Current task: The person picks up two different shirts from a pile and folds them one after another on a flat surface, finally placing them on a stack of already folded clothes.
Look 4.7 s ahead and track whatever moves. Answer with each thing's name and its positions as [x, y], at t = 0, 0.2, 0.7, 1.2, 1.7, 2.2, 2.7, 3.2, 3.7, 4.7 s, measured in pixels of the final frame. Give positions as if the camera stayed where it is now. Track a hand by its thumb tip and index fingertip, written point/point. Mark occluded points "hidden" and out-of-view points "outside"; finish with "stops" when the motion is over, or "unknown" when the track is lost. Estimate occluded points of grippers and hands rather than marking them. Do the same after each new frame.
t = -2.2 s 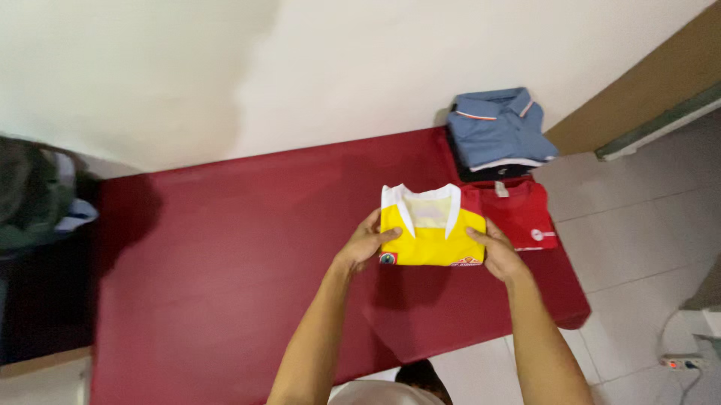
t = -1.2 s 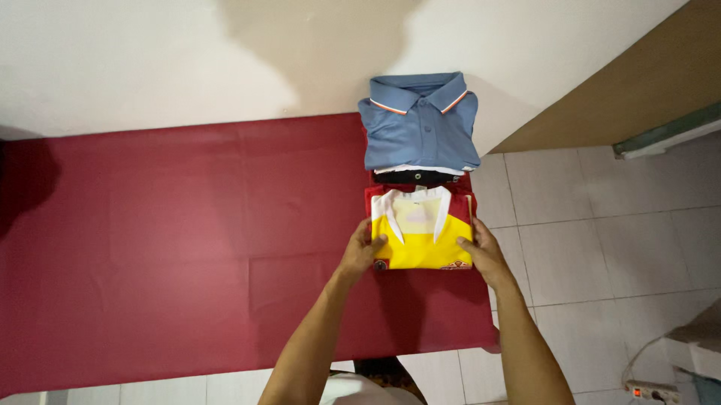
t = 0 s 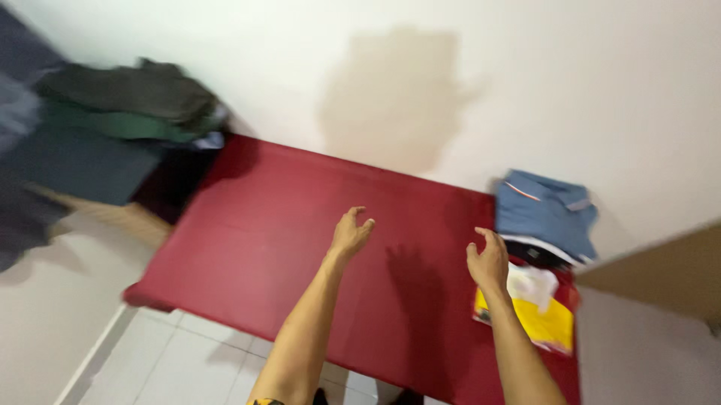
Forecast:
dark gray T-shirt: [135, 90] [135, 90] [135, 90] [135, 90] [117, 91] [110, 74] [158, 77] [321, 161] [367, 213] [362, 245]
left hand: [371, 222]/[362, 208] [287, 205]/[277, 187] [84, 186]/[69, 168] [91, 148]/[83, 135] [112, 122]/[98, 98] [52, 38]/[60, 37] [51, 1]/[75, 8] [270, 87]/[281, 89] [341, 180]/[343, 182] [412, 253]/[418, 245]
right hand: [472, 244]/[478, 229] [392, 210]/[399, 189] [185, 159]/[188, 132] [168, 130]/[172, 106] [205, 129]/[206, 101] [208, 91]/[211, 88] [295, 71]/[296, 73] [460, 164]/[457, 159] [440, 222]/[445, 218] [421, 276]/[434, 266]

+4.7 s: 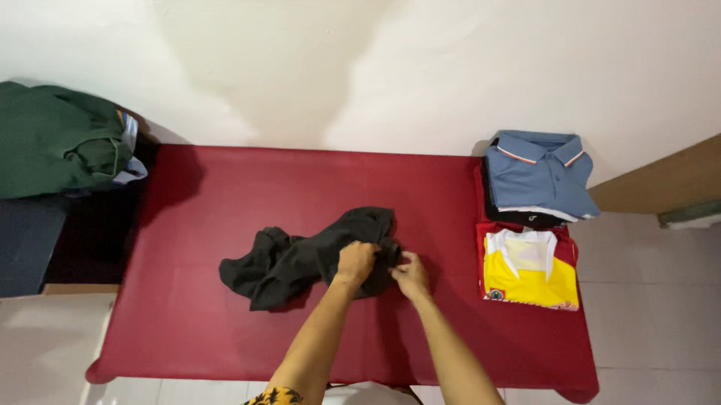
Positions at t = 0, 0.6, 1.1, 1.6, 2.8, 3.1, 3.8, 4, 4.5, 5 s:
dark gray T-shirt: [318, 259] [320, 238] [295, 256] [312, 260] [309, 260] [315, 250] [308, 267] [331, 257] [299, 195] [330, 189]
left hand: [377, 255]/[382, 243] [291, 173]/[285, 168] [206, 160]/[202, 154] [260, 196]/[256, 183] [342, 211]/[362, 186] [305, 210]/[284, 145] [329, 218]/[343, 204] [291, 204]/[310, 193] [134, 114]/[139, 91] [208, 184]/[216, 168]
right hand: [393, 268]/[404, 251] [409, 214]/[404, 207] [407, 244]/[405, 231] [399, 210]/[399, 205] [351, 233]/[360, 210] [368, 219]/[368, 199] [362, 225]/[361, 206] [373, 229]/[376, 220] [467, 165]/[461, 141] [466, 186]/[454, 164]

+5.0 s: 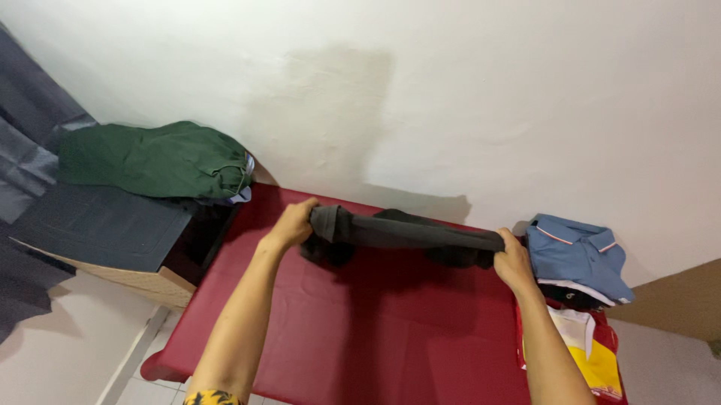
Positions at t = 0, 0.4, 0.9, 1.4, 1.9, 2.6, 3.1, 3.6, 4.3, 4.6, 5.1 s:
dark gray T-shirt: [400, 233] [392, 251] [387, 245] [407, 141] [403, 178] [382, 279] [382, 293] [388, 297] [385, 293] [388, 294] [378, 308]
left hand: [312, 219]/[319, 209] [295, 217]/[296, 217] [295, 233]/[296, 216] [315, 71]/[321, 63] [312, 156]/[320, 144] [272, 348]/[300, 332] [265, 361]/[279, 338] [325, 396]/[312, 360] [298, 379]/[286, 378] [298, 319]/[291, 320] [309, 246]/[295, 236]
right hand: [502, 251]/[492, 234] [473, 275]/[475, 247] [467, 261]/[472, 250] [525, 148]/[536, 135] [495, 197]/[498, 188] [473, 369]/[464, 361] outside outside [452, 390]/[456, 395] [447, 353]/[451, 356] [428, 280]/[437, 274]

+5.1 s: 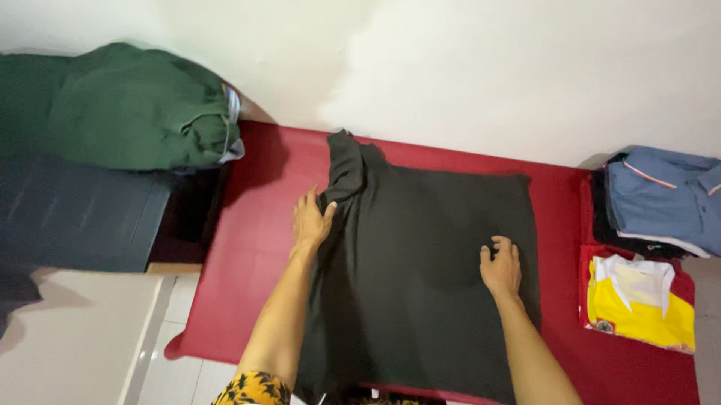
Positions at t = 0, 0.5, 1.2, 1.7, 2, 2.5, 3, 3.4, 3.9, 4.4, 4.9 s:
dark gray T-shirt: [419, 276] [398, 261] [429, 260] [417, 260] [413, 260] [415, 254] [415, 252] [417, 250] [417, 256] stops
left hand: [333, 204]/[314, 187] [286, 180]/[276, 180] [346, 135]/[335, 127] [319, 188]/[301, 173] [308, 239]/[284, 235] [301, 281]/[278, 280] [291, 308]/[279, 306] [282, 318]/[272, 316] [381, 321]/[377, 299] [347, 282]/[338, 257] [402, 290]/[404, 263]
right hand: [484, 248]/[495, 238] [522, 190]/[553, 185] [561, 188]/[581, 187] [531, 236]/[563, 237] [520, 280]/[554, 277] [535, 316]/[551, 315] [537, 351]/[556, 341] [537, 365]/[569, 359] [484, 332]/[508, 313] [497, 325]/[522, 307] [405, 287]/[419, 262]

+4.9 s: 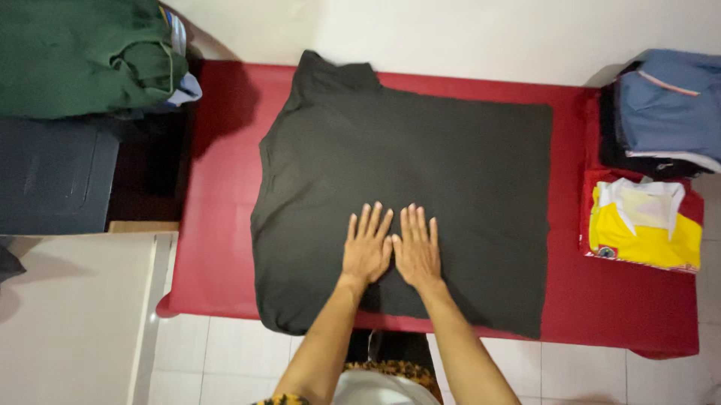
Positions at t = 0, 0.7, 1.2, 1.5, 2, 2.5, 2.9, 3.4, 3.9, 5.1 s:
left hand: [390, 240]/[390, 211] [319, 161]/[294, 139] [348, 146]/[336, 121] [422, 153]/[418, 125] [407, 114]/[400, 86] [441, 120]/[435, 95] [437, 119]/[435, 95] [385, 155]/[378, 131] [371, 200]/[361, 175] [299, 270]/[276, 250]
right hand: [393, 236]/[406, 208] [469, 183]/[488, 162] [515, 177]/[537, 157] [429, 165]/[441, 137] [496, 117]/[521, 95] [517, 113]/[541, 90] [526, 121]/[552, 100] [518, 178]/[545, 160] [517, 219]/[548, 203] [515, 283]/[537, 262]

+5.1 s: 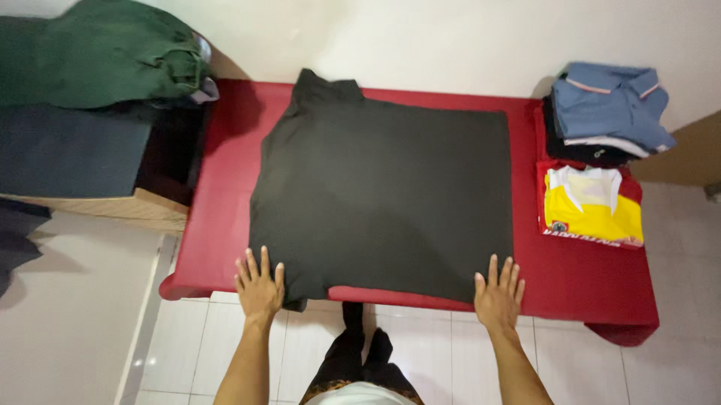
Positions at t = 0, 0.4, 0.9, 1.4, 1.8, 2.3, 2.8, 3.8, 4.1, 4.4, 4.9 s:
dark gray T-shirt: [381, 198] [387, 206] [381, 200] [376, 185] [383, 175] [383, 179] [383, 180] [371, 163] [374, 162] [369, 162] [363, 157]
left hand: [283, 264]/[264, 247] [265, 281]/[247, 270] [257, 304]/[275, 283] [242, 245]/[248, 233] [272, 188]/[278, 196] [273, 171]/[282, 175] [270, 227]/[257, 212] [280, 178]/[285, 169] [276, 133]/[269, 124] [261, 180]/[253, 176] [252, 217]/[248, 210]
right hand: [478, 275]/[496, 255] [495, 302]/[519, 298] [505, 289]/[506, 286] [505, 269]/[510, 262] [510, 231]/[513, 233] [507, 212]/[514, 212] [492, 240]/[520, 231] [327, 183]/[325, 178] [341, 152]/[347, 148] [322, 157]/[336, 133] [304, 144]/[313, 136]

